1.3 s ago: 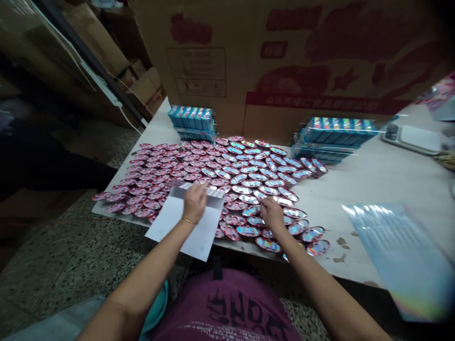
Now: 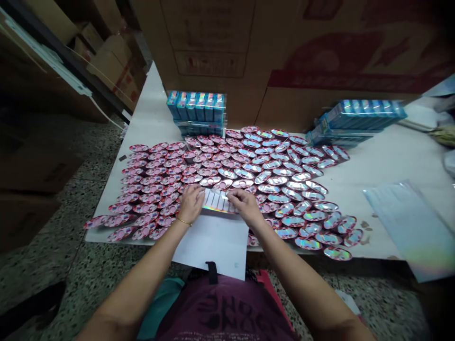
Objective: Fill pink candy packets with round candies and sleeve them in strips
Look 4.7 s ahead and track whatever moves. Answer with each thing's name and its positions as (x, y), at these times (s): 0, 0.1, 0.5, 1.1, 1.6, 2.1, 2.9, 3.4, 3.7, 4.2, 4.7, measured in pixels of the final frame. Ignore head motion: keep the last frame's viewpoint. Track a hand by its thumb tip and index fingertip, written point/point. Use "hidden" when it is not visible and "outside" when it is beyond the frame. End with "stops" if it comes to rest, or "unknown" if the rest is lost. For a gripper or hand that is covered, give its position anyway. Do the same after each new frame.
white-backed holographic sticker sheet: (212, 235) (216, 233) (218, 231) (218, 231) (218, 231) (215, 234) (220, 239) (219, 233) (226, 231) stops
small holographic sticker strip: hidden (230, 192) (262, 194) (245, 182) (243, 182) hidden hidden hidden hidden hidden hidden
small holographic sticker strip: hidden hidden hidden hidden hidden hidden hidden hidden (222, 178) (233, 164) (232, 163)
left hand: (204, 194)/(207, 191) (217, 192)/(220, 190) (253, 193)/(251, 196) (237, 182)/(236, 179) (237, 183)/(236, 180) (195, 201)/(191, 186) (193, 205)/(185, 190) (191, 194)/(193, 188) (218, 178)/(217, 180) (228, 161)/(224, 166) (228, 160)/(225, 163)
right hand: (229, 196)/(229, 199) (240, 196)/(238, 199) (272, 193)/(269, 195) (256, 179)/(254, 181) (254, 179)/(254, 179) (246, 184)/(239, 180) (195, 200)/(193, 200) (217, 184)/(217, 186) (229, 175)/(228, 177) (242, 162)/(239, 165) (241, 161)/(238, 164)

